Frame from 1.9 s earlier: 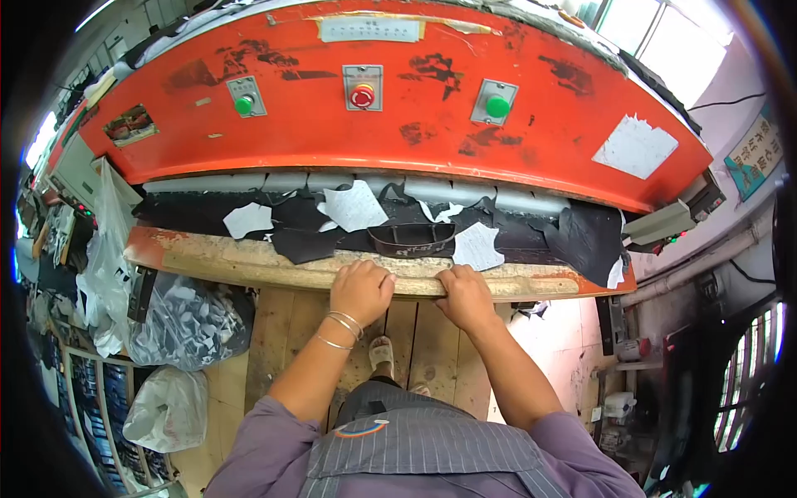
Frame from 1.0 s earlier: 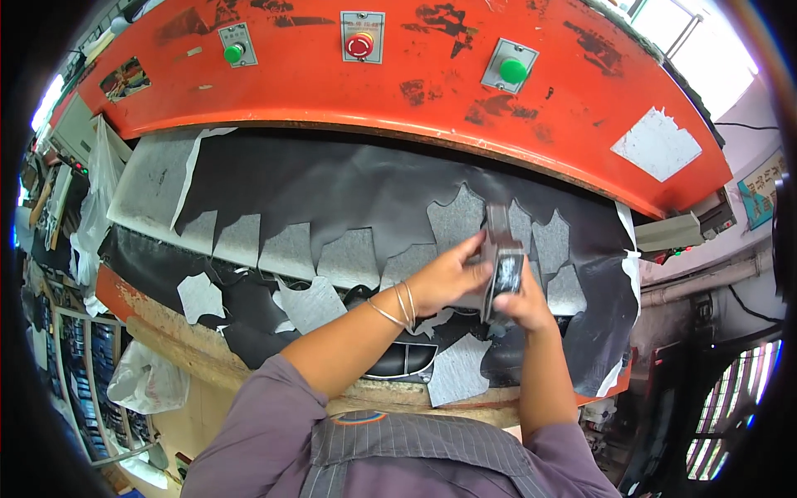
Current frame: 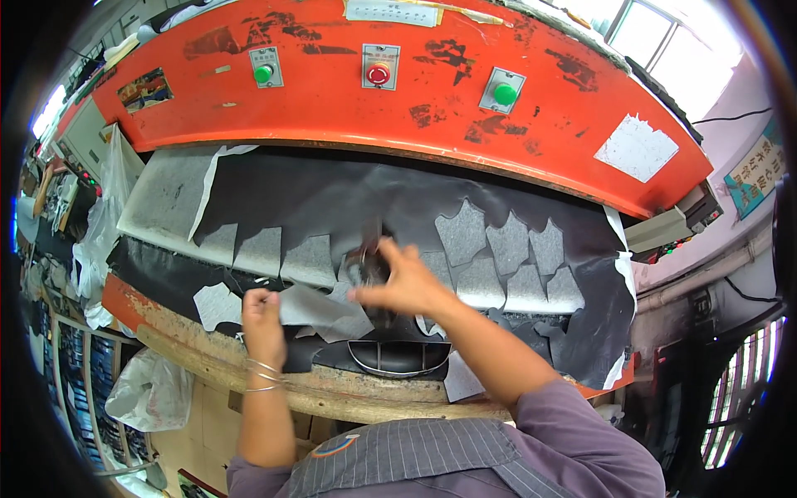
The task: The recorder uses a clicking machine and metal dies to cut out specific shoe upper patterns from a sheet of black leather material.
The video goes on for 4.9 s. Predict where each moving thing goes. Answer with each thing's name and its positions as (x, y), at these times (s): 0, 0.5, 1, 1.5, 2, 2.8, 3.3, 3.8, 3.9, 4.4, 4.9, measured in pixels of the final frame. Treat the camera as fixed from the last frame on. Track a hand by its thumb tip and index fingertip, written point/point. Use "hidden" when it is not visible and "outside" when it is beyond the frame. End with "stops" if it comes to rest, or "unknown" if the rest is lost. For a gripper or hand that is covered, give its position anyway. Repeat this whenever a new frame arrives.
shield-shaped metal cutting die: (371, 268) (412, 218) (397, 217) (415, 234) (415, 234) (415, 234) (469, 252) (368, 332) (338, 320) (365, 230) (357, 224)
left hand: (277, 296)/(272, 298) (393, 273)/(376, 232) (388, 274)/(369, 228) (376, 256)/(363, 220) (226, 194)/(225, 210) (311, 403)/(315, 392) (422, 253)/(413, 224) (349, 338)/(351, 304) (318, 317)/(316, 305) (332, 287)/(315, 248) (337, 279)/(321, 234)
right hand: (353, 299)/(374, 245) (409, 231)/(443, 198) (427, 250)/(448, 215) (441, 243)/(467, 210) (511, 236)/(528, 237) (342, 353)/(366, 328) (451, 274)/(459, 237) (336, 379)/(345, 308) (316, 368)/(328, 302) (351, 224)/(393, 213) (376, 250)/(392, 216)

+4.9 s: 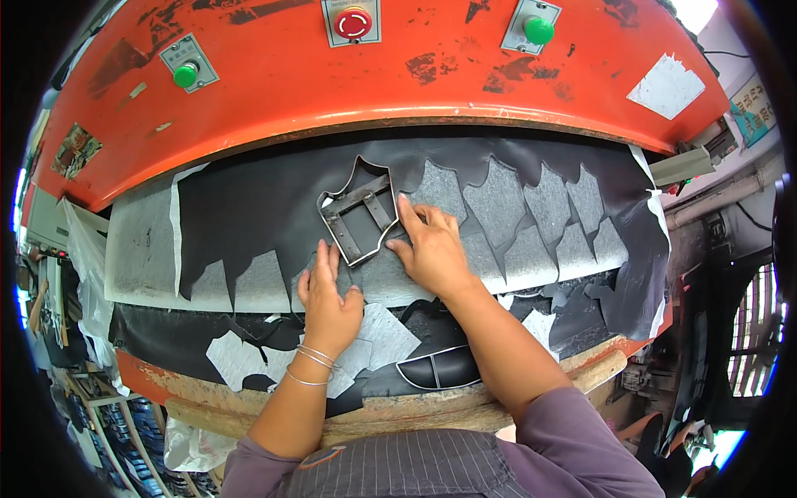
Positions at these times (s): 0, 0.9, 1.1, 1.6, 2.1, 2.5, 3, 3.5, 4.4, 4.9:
shield-shaped metal cutting die: (359, 212) hidden hidden hidden (373, 213) (447, 340) (321, 285) (297, 224) (293, 228) (293, 228)
bunch of grey and black leather cutouts: (374, 342) (374, 342) (374, 342) (374, 342) (374, 342) (374, 342) (326, 370) (321, 364) stops
left hand: (355, 293)/(320, 243) (153, 192)/(153, 212) (287, 371)/(282, 368) (374, 423)/(369, 413) (326, 283)/(331, 259) (437, 360)/(424, 287) (286, 385)/(276, 373) (271, 277)/(246, 231) (251, 256)/(231, 205) (159, 190)/(160, 205)
right hand: (392, 245)/(404, 199) (652, 90)/(697, 98) (418, 344)/(433, 295) (388, 424)/(387, 409) (365, 252)/(390, 192) (444, 402)/(420, 312) (271, 310)/(311, 254) (302, 260)/(340, 202) (311, 242)/(354, 179) (673, 104)/(690, 117)

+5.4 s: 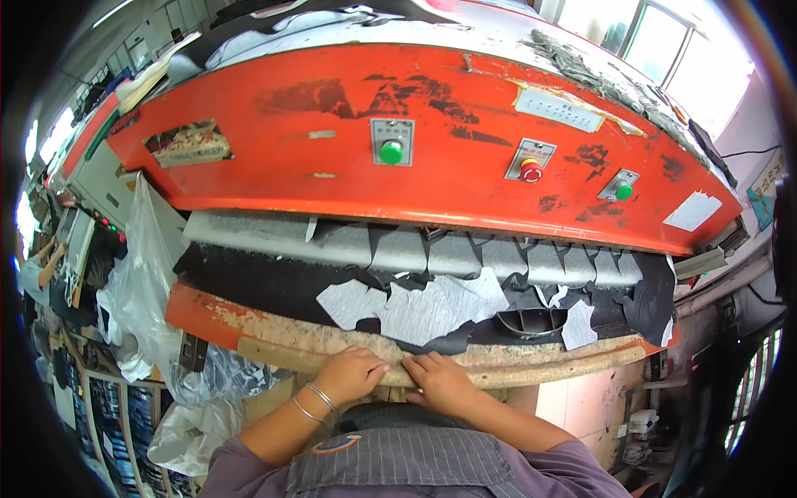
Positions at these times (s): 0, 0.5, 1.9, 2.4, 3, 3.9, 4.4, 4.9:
shield-shaped metal cutting die: (430, 206) (430, 206) (366, 273) (381, 205) (377, 192) (396, 202) stops
left hand: (386, 369)/(382, 369) (387, 361)/(379, 362) (350, 271)/(348, 260) (369, 257)/(361, 231) (373, 251)/(358, 216) (429, 132)/(425, 144) (352, 312)/(344, 317) (353, 340)/(345, 343)
right hand: (402, 396)/(405, 368) (412, 350)/(419, 329) (357, 279)/(357, 254) (372, 219)/(398, 186) (401, 228)/(416, 183) (633, 132)/(652, 143) (596, 174)/(608, 164) (394, 209)/(415, 185)

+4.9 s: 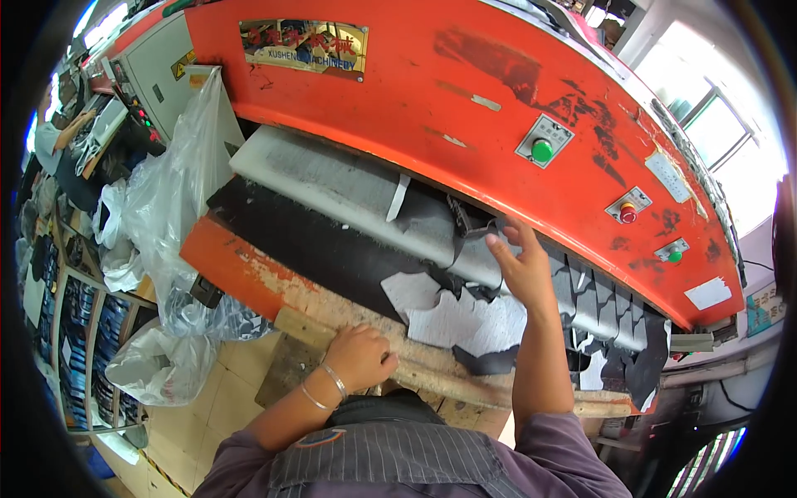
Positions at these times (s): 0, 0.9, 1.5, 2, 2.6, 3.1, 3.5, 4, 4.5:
shield-shaped metal cutting die: (471, 218) (442, 341) (447, 263) (436, 218) (437, 218) (452, 209) (450, 209) (449, 204) (450, 200)
bunch of grey and black leather cutouts: (463, 322) (463, 322) (431, 384) (395, 372) stops
left hand: (393, 360)/(380, 358) (433, 371)/(453, 304) (378, 368)/(370, 358) (362, 384)/(357, 372) (387, 284)/(386, 262) (412, 253)/(412, 204) (408, 256)/(409, 204) (405, 237)/(407, 189) (419, 185)/(443, 171)
right hand: (488, 241)/(509, 219) (432, 390)/(436, 324) (464, 303)/(443, 267) (465, 245)/(432, 237) (445, 237)/(458, 233) (465, 233)/(476, 225) (462, 235)/(472, 227) stops

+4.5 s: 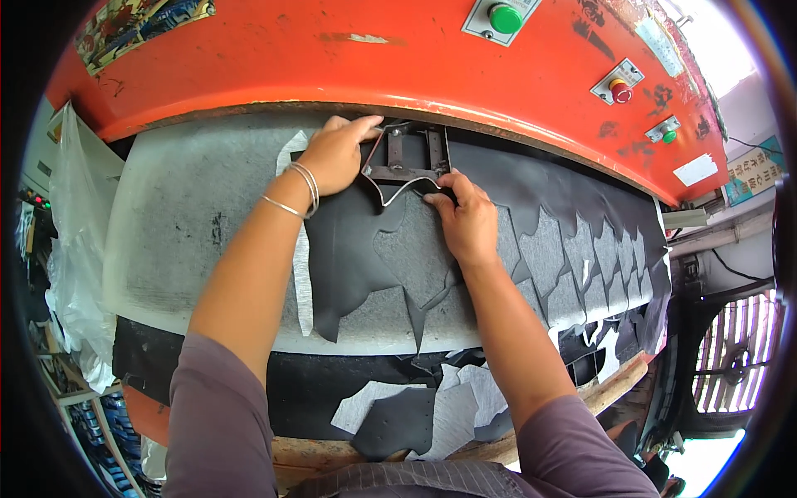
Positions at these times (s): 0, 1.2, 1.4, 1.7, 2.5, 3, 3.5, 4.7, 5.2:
shield-shaped metal cutting die: (407, 159) (392, 188) (492, 241) (567, 353) (605, 304) stops
small grey-backed leather cutout: (359, 406) (359, 406) (359, 406) (359, 406) (385, 393) hidden hidden hidden hidden
bunch of grey and black leather cutouts: (423, 417) (423, 417) (423, 417) (423, 417) (442, 381) (426, 373) (425, 389) outside outside
left hand: (353, 148)/(379, 119) (330, 187)/(343, 143) (345, 259)/(353, 220) (328, 347)/(336, 322) (393, 405)/(370, 378) (444, 392)/(391, 334) (438, 437)/(402, 381) outside (495, 497)/(450, 496)
right hand: (433, 196)/(445, 186) (426, 222)/(435, 207) (505, 283)/(516, 269) (573, 386)/(582, 378) (561, 350)/(581, 326) (457, 405)/(472, 350) (470, 413)/(442, 401) (508, 400)/(485, 379) (481, 462)/(458, 465)

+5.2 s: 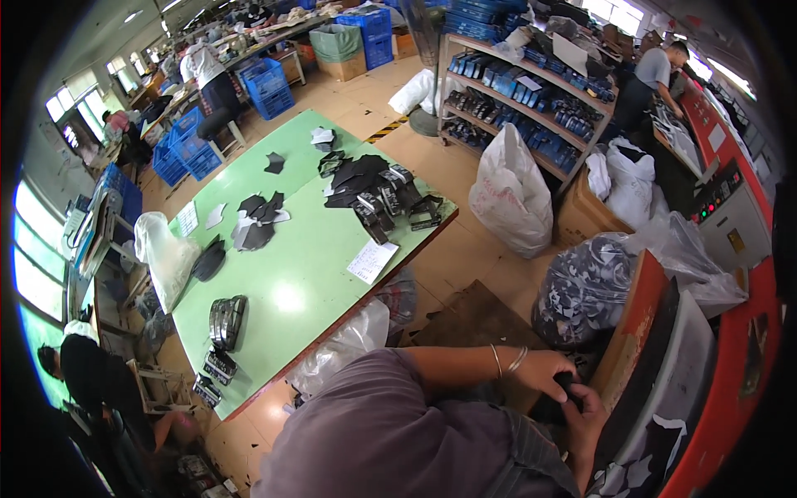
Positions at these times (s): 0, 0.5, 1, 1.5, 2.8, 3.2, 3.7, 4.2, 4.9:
large black leather sheet: (635, 471) (635, 471) (635, 471) outside outside outside outside outside (617, 494)
left hand: (561, 399)/(587, 368) (281, 195)/(278, 201) (673, 296)/(672, 295) (673, 379)/(674, 364) (678, 357)/(678, 339) (668, 352)/(679, 347) (592, 464)/(594, 468) (615, 439)/(614, 442) (649, 415)/(662, 407)
right hand: (566, 404)/(575, 388) (589, 462)/(594, 456) outside outside outside outside outside outside outside

